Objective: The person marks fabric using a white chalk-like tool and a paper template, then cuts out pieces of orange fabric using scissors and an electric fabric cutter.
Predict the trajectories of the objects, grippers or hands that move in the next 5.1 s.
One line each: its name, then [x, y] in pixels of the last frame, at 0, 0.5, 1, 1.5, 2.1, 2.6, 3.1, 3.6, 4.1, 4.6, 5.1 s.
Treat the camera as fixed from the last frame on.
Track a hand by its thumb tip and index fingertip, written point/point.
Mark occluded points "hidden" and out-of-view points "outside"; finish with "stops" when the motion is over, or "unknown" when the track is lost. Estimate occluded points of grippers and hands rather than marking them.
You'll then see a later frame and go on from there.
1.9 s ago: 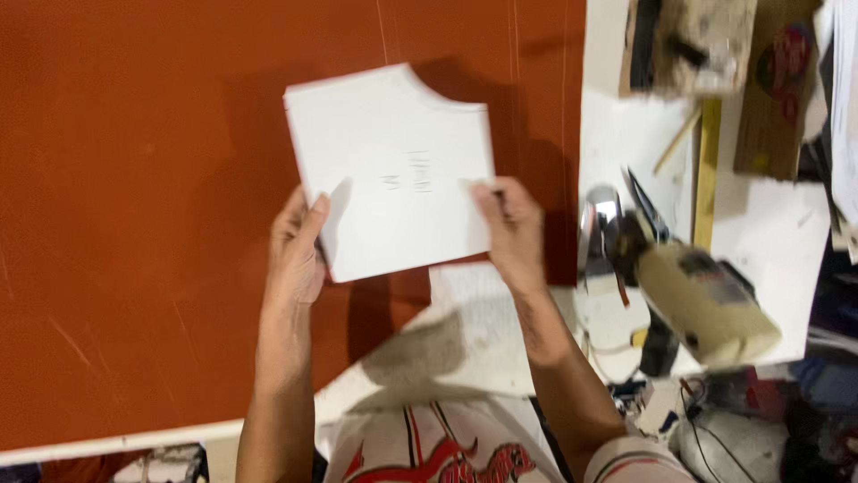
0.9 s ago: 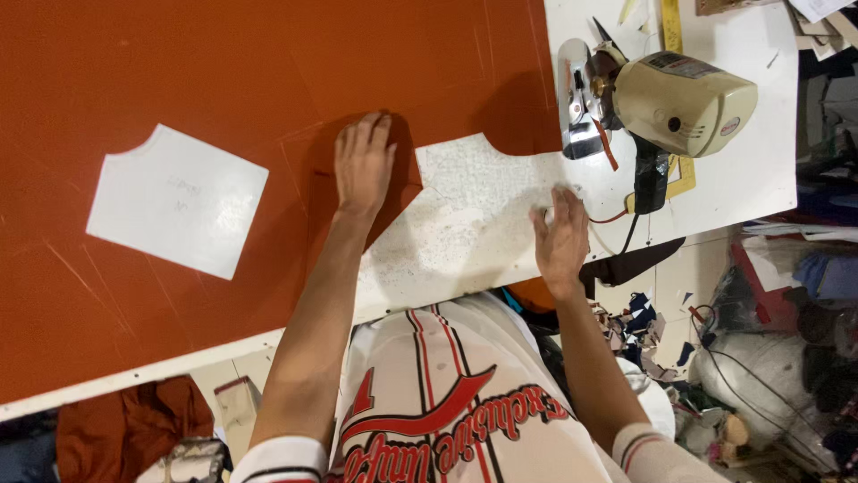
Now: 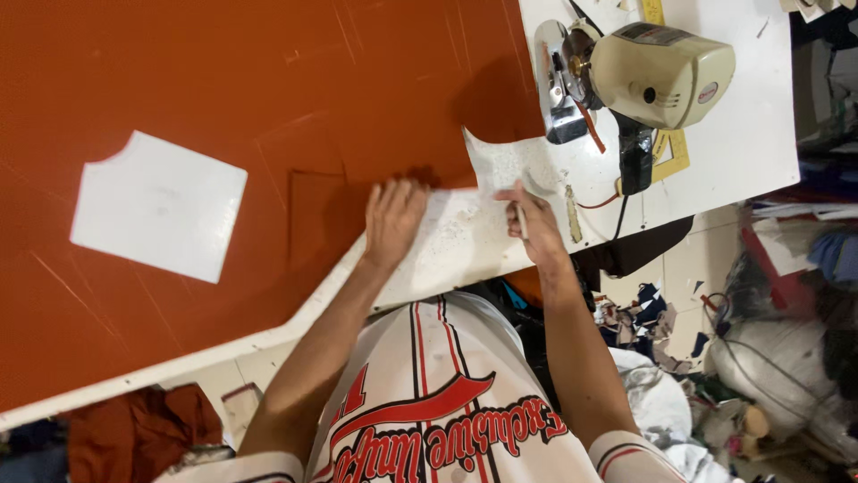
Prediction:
white paper template: [161, 205] [161, 205] [161, 205] [161, 205] [161, 205] [137, 148] [120, 168] [320, 175] [425, 191] [431, 189] [433, 190]
small orange fabric panel: [409, 150] [423, 190] [424, 185] [433, 183] [461, 123] stops
large orange fabric sheet: [241, 134] [241, 134] [241, 134] [241, 134] [238, 140] [162, 184] [217, 245] stops
white tailor's chalk: [521, 221] [495, 196] [500, 198] [502, 202] hidden hidden [426, 199] [524, 229] [500, 189] hidden hidden
left hand: [415, 199]/[416, 194] [448, 248]/[426, 216] [442, 249]/[421, 212] [434, 249]/[415, 209] [321, 215]/[296, 188] [164, 185]/[117, 208] [121, 194]/[111, 199] [284, 202]/[258, 180] [378, 206]/[358, 186] [396, 220]/[378, 188] [400, 221]/[380, 188]
right hand: [517, 186]/[497, 201] [481, 203]/[490, 203] [483, 202]/[490, 200] [486, 204]/[500, 203] [475, 73]/[488, 74] outside/[327, 4] [407, 187]/[421, 173] [509, 185]/[491, 185] [485, 193]/[492, 191] stops

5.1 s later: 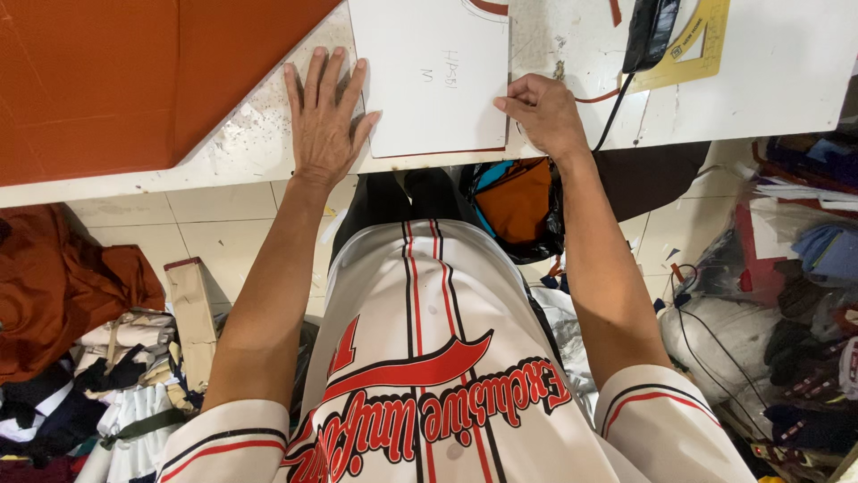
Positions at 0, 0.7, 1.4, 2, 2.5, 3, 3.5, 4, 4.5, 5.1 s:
white paper template: [433, 70] [433, 68] [432, 67] [437, 70] [427, 58] [425, 57] [431, 59] [426, 53] [422, 47] [424, 63]
white tailor's chalk: hidden hidden hidden hidden [503, 57] [524, 61] [533, 61] [520, 12] outside outside
left hand: [381, 116]/[364, 65] [385, 115]/[366, 63] [385, 119]/[366, 67] [415, 94]/[401, 25] [413, 93]/[397, 21] [415, 90]/[396, 6] [418, 90]/[399, 10] [417, 91]/[401, 7] [418, 86]/[401, 3] [415, 83]/[397, 7]
right hand: [497, 104]/[506, 103] [492, 105]/[519, 98] [493, 105]/[518, 100] [490, 105]/[518, 99] [499, 71]/[504, 31] [483, 77]/[509, 47] [502, 68]/[526, 40] [514, 7]/outside outside outside

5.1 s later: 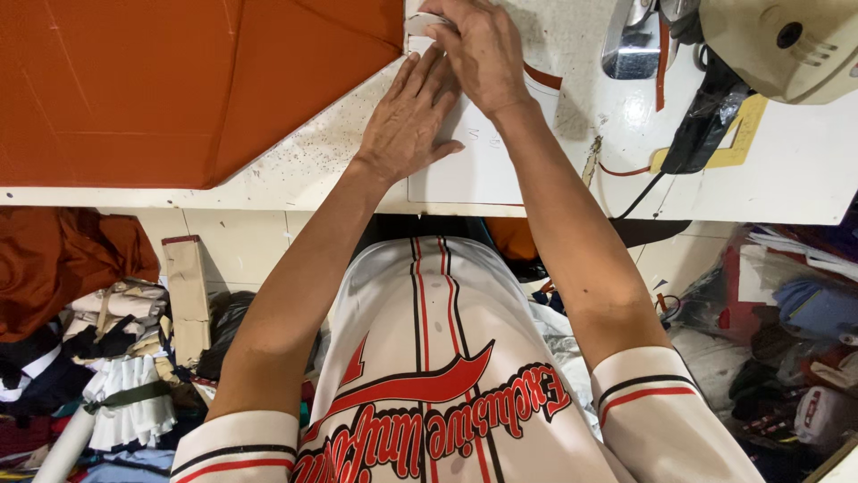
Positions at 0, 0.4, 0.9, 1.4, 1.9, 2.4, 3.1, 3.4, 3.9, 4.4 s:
white paper template: [476, 141] [476, 131] [485, 131] [488, 126] [491, 123] [488, 118] [494, 121] [491, 124] [492, 125] [509, 123]
white tailor's chalk: [425, 24] [447, 35] [574, 45] [514, 50] [532, 70] [526, 62] [538, 71] [584, 94] [736, 180] [706, 100]
left hand: [461, 150]/[455, 80] [461, 153]/[463, 79] [454, 128]/[456, 84] [440, 119]/[495, 64] [437, 121]/[493, 63] [443, 115]/[501, 68] [442, 119]/[507, 68] [446, 113]/[503, 69] [429, 84]/[424, 10] [433, 72]/[422, 23]
right hand: [430, 27]/[427, 11] [468, 28]/[460, 29] [564, 49]/[572, 24] [527, 40]/[535, 48] [544, 75]/[548, 63] [536, 71]/[543, 56] [556, 71]/[556, 63] [589, 108]/[597, 95] [741, 180]/[740, 176] [705, 96]/[726, 87]

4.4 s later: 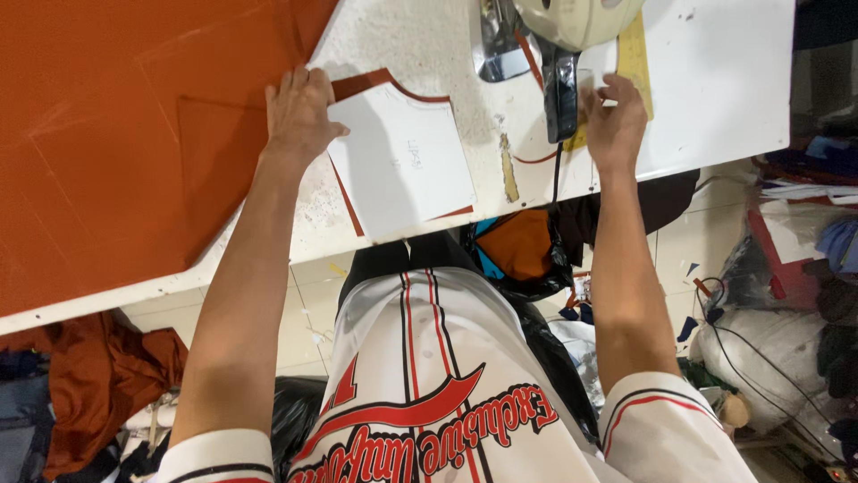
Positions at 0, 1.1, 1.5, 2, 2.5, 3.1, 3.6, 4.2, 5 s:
white paper template: [399, 158] [172, 89] [172, 89] [172, 89] hidden hidden hidden hidden hidden
small orange fabric panel: [365, 83] [421, 159] [410, 144] [374, 138] [343, 157] [349, 149] stops
white tailor's chalk: [590, 91] [571, 77] stops
black-handled scissors: hidden [608, 32] outside [658, 107] [493, 213] [478, 211] [476, 211] stops
left hand: [347, 133]/[326, 97] [422, 178]/[409, 137] [426, 184]/[409, 139] [456, 212]/[440, 194] [408, 209]/[394, 198] [380, 178]/[348, 147] [376, 174]/[344, 146] [385, 180]/[346, 143] [388, 179]/[345, 146]
right hand: [590, 88]/[606, 76] [633, 58]/[633, 13] [586, 26]/outside [646, 164]/[660, 166] [512, 241]/[534, 235] [492, 240]/[519, 226] [486, 239]/[513, 222] stops

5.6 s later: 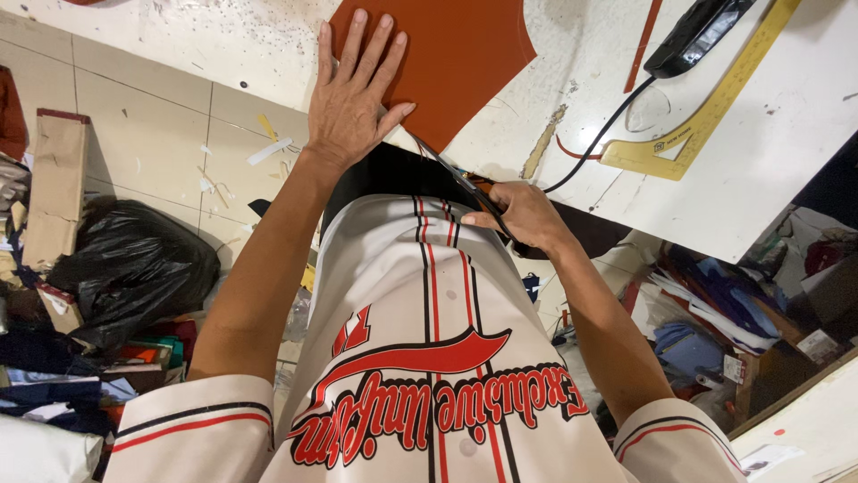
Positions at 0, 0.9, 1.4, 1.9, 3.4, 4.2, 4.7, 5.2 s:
small orange fabric panel: [440, 56] [439, 52] [431, 49] [431, 48] [442, 22] [449, 11] [447, 3] [448, 1]
black-handled scissors: [465, 184] [496, 208] [533, 169] [541, 144] [524, 112] [512, 106] [507, 93] [500, 88]
left hand: [414, 109]/[400, 39] [432, 119]/[405, 30] [491, 86]/[504, 23] [494, 85]/[507, 24] [500, 76]/[518, 15] [499, 57]/outside [495, 56]/outside [491, 57]/outside
right hand: [466, 226]/[506, 221] [496, 248]/[526, 247] [522, 207]/[549, 224] [521, 177]/[551, 200] [498, 151]/[521, 176] [483, 126]/[498, 165] [475, 106]/[494, 150] [466, 103]/[474, 149]

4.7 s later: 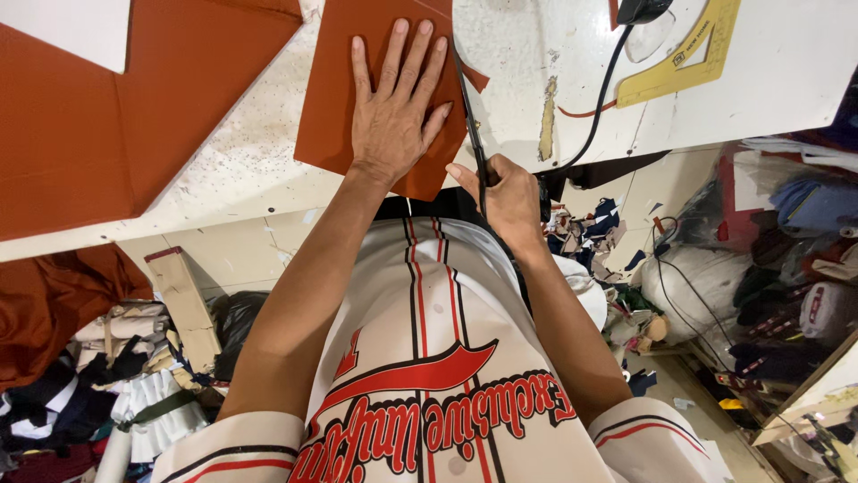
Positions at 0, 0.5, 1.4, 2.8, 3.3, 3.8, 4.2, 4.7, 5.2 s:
small orange fabric panel: [382, 91] [382, 88] [379, 88] [357, 90] [361, 99] [360, 100] [361, 94] [360, 91] [359, 87]
black-handled scissors: [475, 137] [466, 136] [460, 135] [485, 141] [491, 124] [492, 110] [495, 104] [484, 92] [476, 79]
left hand: [451, 100]/[442, 44] [447, 102]/[442, 45] [447, 106]/[440, 46] [433, 135]/[433, 73] [432, 76]/[383, 16] [442, 70]/[389, 4] stops
right hand: [450, 167]/[489, 191] [440, 170]/[469, 201] [430, 171]/[459, 201] [475, 189]/[493, 207] [482, 167]/[516, 169] [483, 160]/[516, 149] [492, 155]/[537, 160] [479, 147]/[518, 146] [468, 132]/[517, 137]

